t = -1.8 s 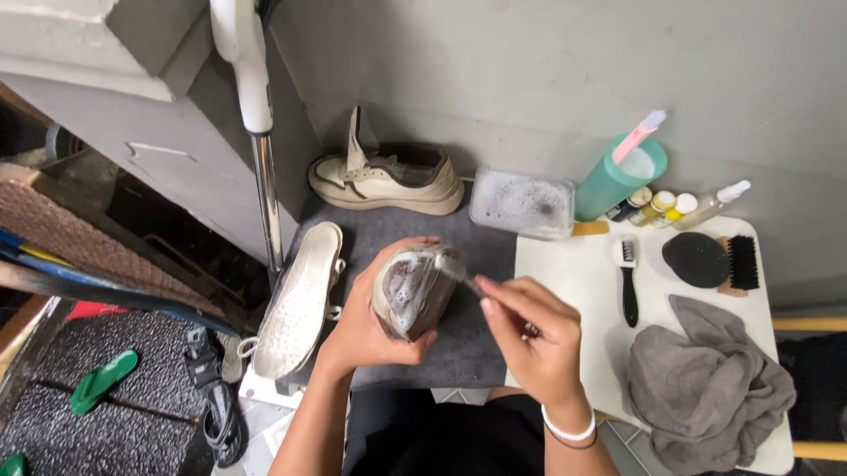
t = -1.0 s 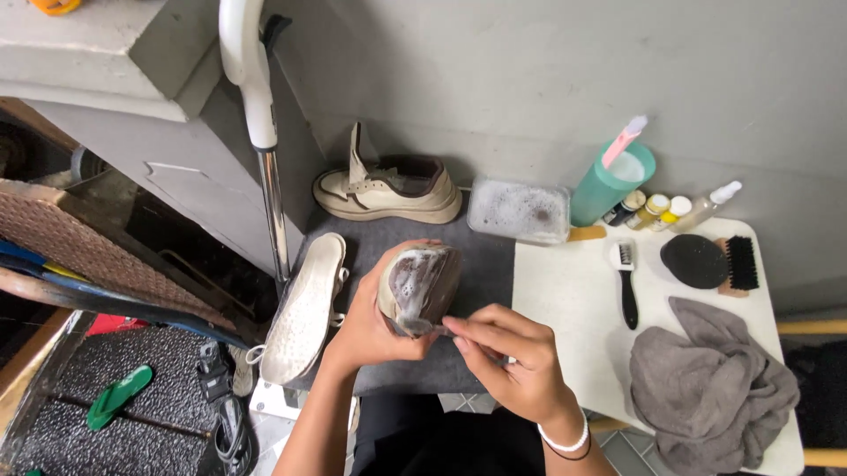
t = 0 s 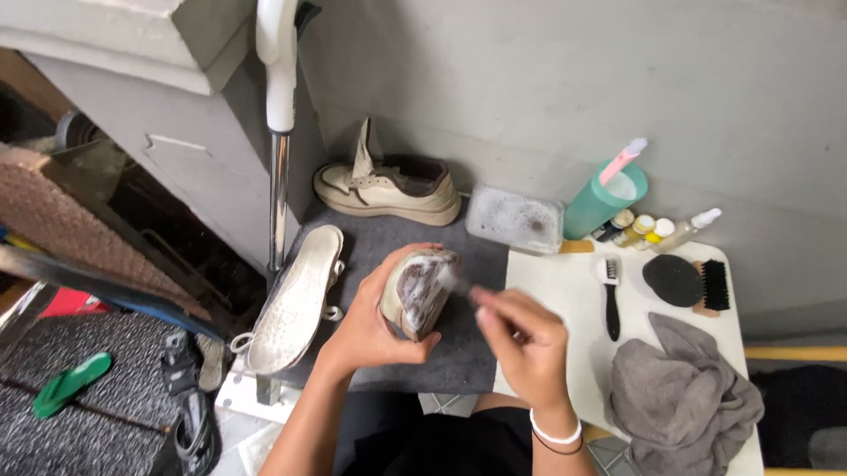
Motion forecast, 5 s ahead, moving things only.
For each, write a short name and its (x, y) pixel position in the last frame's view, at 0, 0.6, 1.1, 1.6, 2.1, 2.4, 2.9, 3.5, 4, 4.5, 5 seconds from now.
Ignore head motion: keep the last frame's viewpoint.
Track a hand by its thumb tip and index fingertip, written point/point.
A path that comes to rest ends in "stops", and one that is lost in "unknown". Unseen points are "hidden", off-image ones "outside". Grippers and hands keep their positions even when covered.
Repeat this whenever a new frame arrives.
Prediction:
beige sneaker with brown sole: (418, 294) (435, 303) (440, 306) (423, 300) (420, 298) (426, 297) (428, 300) (427, 294) (428, 298) (420, 300) (406, 296)
small gray toothbrush: (467, 291) (472, 311) (490, 297) (454, 325) (453, 335) (464, 309) (475, 295) (453, 346) (465, 301) (483, 288) (458, 289)
left hand: (435, 336)/(434, 250) (449, 344)/(452, 258) (453, 351)/(460, 261) (438, 346)/(441, 257) (437, 341)/(435, 254) (445, 340)/(441, 252) (447, 343)/(440, 254) (441, 346)/(438, 251) (444, 342)/(441, 253) (439, 345)/(438, 255) (426, 340)/(420, 252)
right hand: (481, 312)/(474, 292) (485, 329)/(476, 310) (498, 320)/(493, 298) (468, 344)/(461, 320) (468, 343)/(457, 328) (479, 325)/(473, 309) (488, 315)/(485, 293) (470, 349)/(461, 334) (478, 321)/(473, 302) (492, 311)/(487, 292) (472, 313)/(467, 287)

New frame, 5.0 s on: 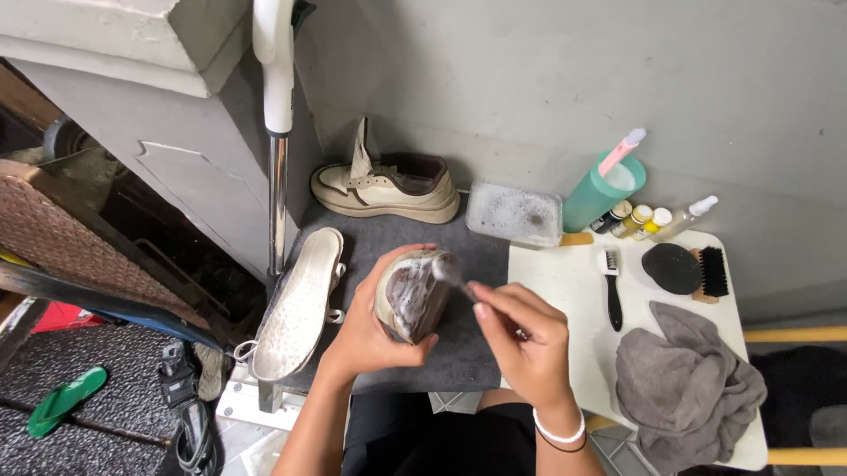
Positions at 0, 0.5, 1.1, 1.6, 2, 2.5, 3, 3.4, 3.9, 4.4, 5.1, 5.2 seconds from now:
beige sneaker with brown sole: (412, 295) (405, 291) (448, 303) (469, 310) (466, 305) (453, 303) (468, 304) (479, 305) (460, 298) (441, 298) (451, 303) (454, 303)
small gray toothbrush: (463, 286) (437, 310) (487, 308) (522, 321) (515, 316) (501, 310) (521, 306) (526, 317) (504, 312) (480, 311) (503, 289) (493, 307)
left hand: (434, 338)/(425, 250) (423, 335)/(415, 245) (459, 349)/(463, 257) (481, 355)/(486, 264) (475, 354)/(481, 260) (464, 350)/(466, 256) (479, 352)/(481, 259) (488, 351)/(493, 259) (475, 343)/(476, 254) (458, 344)/(457, 254) (467, 346)/(465, 255) (469, 347)/(466, 255)
right hand: (478, 310)/(472, 283) (457, 326)/(442, 302) (515, 321)/(498, 297) (548, 332)/(529, 313) (544, 327)/(522, 305) (527, 327)/(510, 300) (539, 323)/(530, 300) (543, 336)/(535, 311) (520, 334)/(513, 309) (500, 329)/(491, 309) (513, 313)/(508, 288) (508, 330)/(500, 307)

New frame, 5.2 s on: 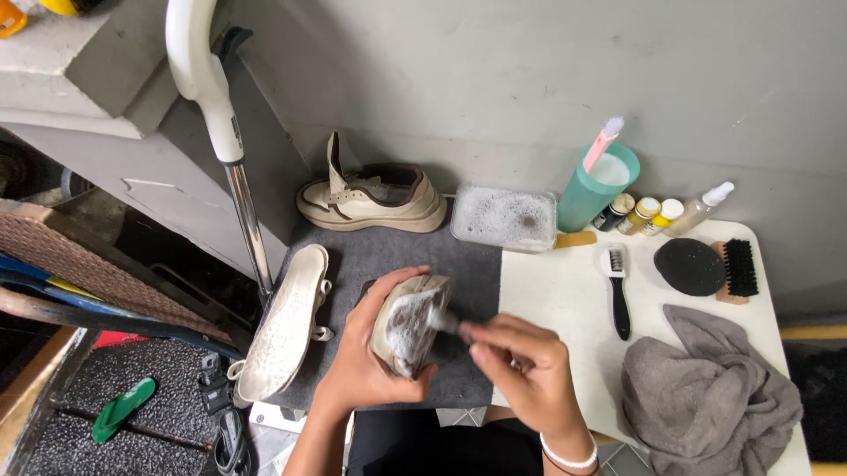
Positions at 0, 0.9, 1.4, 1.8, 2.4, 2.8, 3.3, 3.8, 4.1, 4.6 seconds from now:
beige sneaker with brown sole: (410, 325) (386, 316) (398, 315) (411, 314) (399, 311) (392, 311) (395, 312) (411, 312) (426, 314) (407, 315)
small gray toothbrush: (457, 327) (419, 358) (444, 327) (448, 345) (462, 303) (437, 328) (468, 289) (462, 314) (456, 344) (457, 317)
left hand: (430, 371)/(421, 273) (405, 360)/(398, 267) (420, 360)/(410, 268) (428, 361)/(427, 267) (422, 354)/(415, 263) (412, 358)/(405, 264) (416, 358)/(409, 265) (432, 358)/(426, 264) (444, 360)/(439, 267) (427, 361)/(423, 268)
right hand: (474, 351)/(464, 327) (434, 365)/(422, 349) (460, 344)/(449, 326) (468, 360)/(455, 342) (476, 324)/(467, 303) (454, 346)/(440, 326) (480, 315)/(473, 293) (477, 339)/(465, 316) (472, 358)/(460, 336) (481, 340)/(469, 309)

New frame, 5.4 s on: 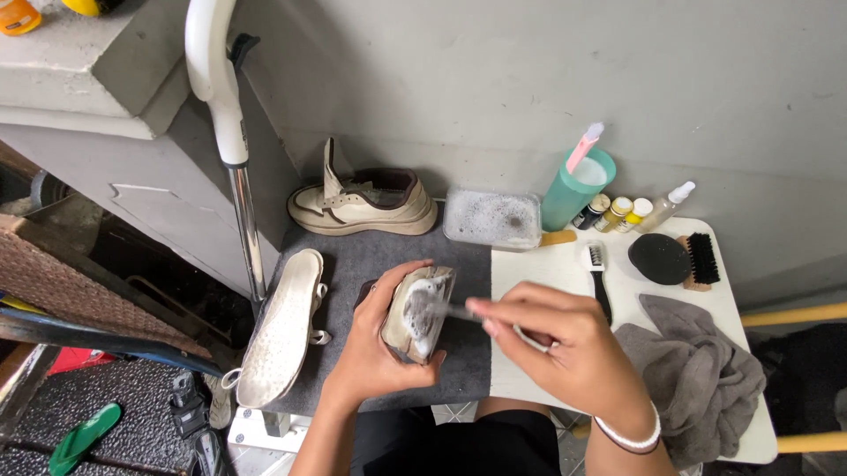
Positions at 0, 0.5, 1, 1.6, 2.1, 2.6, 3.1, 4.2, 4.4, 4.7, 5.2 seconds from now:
beige sneaker with brown sole: (417, 313) (420, 314) (409, 308) (391, 314) (398, 311) (406, 306) (402, 307) (389, 318) (396, 321) (424, 324) (435, 325)
small gray toothbrush: (461, 312) (470, 303) (453, 310) (432, 315) (444, 311) (447, 325) (435, 335) (430, 323) (442, 322) (467, 333) (495, 337)
left hand: (436, 359)/(429, 266) (442, 357)/(432, 268) (432, 351)/(423, 264) (413, 354)/(402, 266) (422, 352)/(407, 265) (429, 347)/(415, 262) (426, 349)/(414, 262) (408, 362)/(398, 271) (415, 366)/(406, 273) (440, 370)/(434, 276) (451, 372)/(448, 278)
right hand: (489, 326)/(468, 298) (487, 325)/(478, 307) (469, 332)/(460, 310) (451, 335)/(440, 312) (462, 331)/(451, 309) (465, 341)/(455, 320) (453, 346)/(439, 332) (450, 343)/(434, 320) (462, 344)/(447, 320) (487, 351)/(472, 330) (516, 354)/(501, 331)

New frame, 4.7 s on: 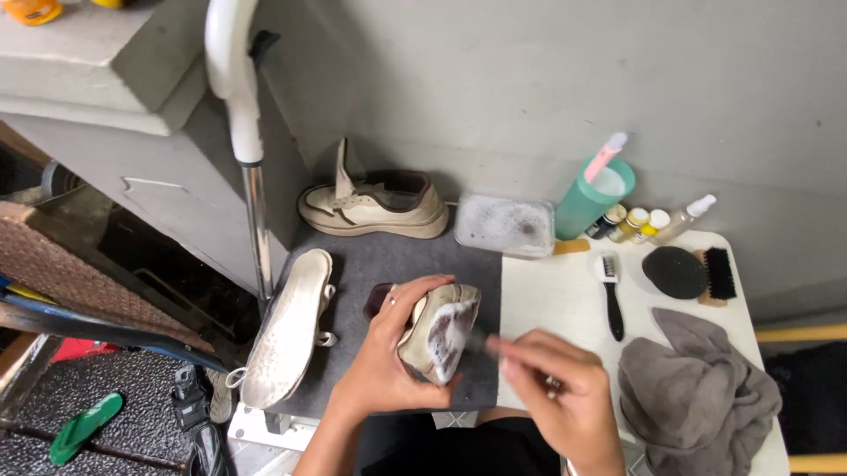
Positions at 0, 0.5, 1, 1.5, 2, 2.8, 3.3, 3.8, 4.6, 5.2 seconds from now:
beige sneaker with brown sole: (437, 332) (448, 333) (441, 335) (440, 336) (453, 334) (428, 323) (406, 324) (385, 315) (387, 297) (409, 300)
small gray toothbrush: (482, 344) (511, 350) (490, 356) (487, 355) (501, 343) (466, 342) (455, 303) (430, 301) (412, 305) (430, 331)
left hand: (452, 380)/(449, 283) (463, 382)/(464, 286) (455, 384)/(454, 286) (451, 383)/(452, 286) (468, 383)/(467, 286) (448, 368)/(442, 278) (430, 370)/(418, 277) (408, 357)/(399, 271) (404, 340)/(397, 255) (426, 338)/(415, 258)
right hand: (502, 363)/(487, 341) (531, 367)/(517, 343) (513, 373)/(498, 349) (509, 377)/(492, 342) (507, 374)/(502, 351) (481, 374)/(471, 343) (463, 340)/(459, 308) (440, 331)/(436, 298) (431, 323)/(419, 300) (447, 346)/(437, 323)

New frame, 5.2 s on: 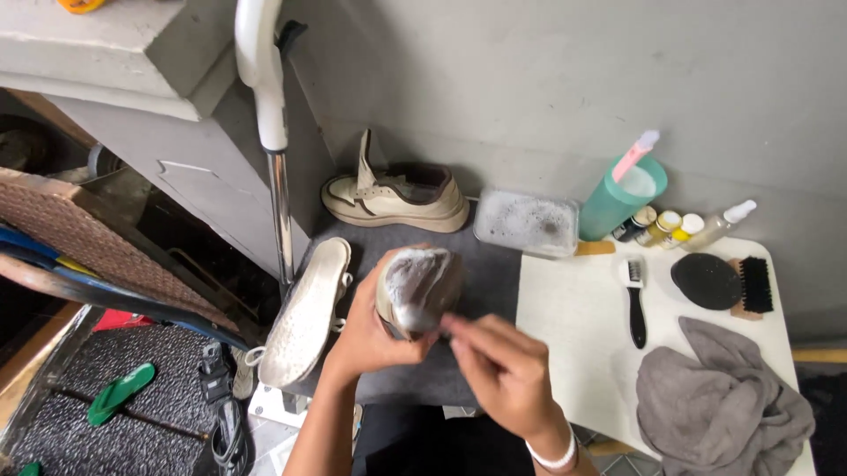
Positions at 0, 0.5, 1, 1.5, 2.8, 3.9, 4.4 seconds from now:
beige sneaker with brown sole: (420, 292) (452, 288) (462, 284) (464, 287) (429, 299) (441, 302) (437, 304)
small gray toothbrush: (438, 324) (485, 313) (493, 310) (516, 286) (475, 302) (481, 301) (490, 299)
left hand: (435, 331)/(427, 251) (466, 330)/(459, 251) (480, 325)/(468, 247) (478, 330)/(475, 251) (441, 345)/(443, 259) (453, 348)/(459, 263) (447, 350)/(456, 263)
right hand: (455, 340)/(446, 316) (500, 335)/(495, 309) (508, 331)/(500, 306) (530, 312)/(525, 284) (488, 328)/(483, 301) (500, 325)/(492, 298) (505, 323)/(498, 297)

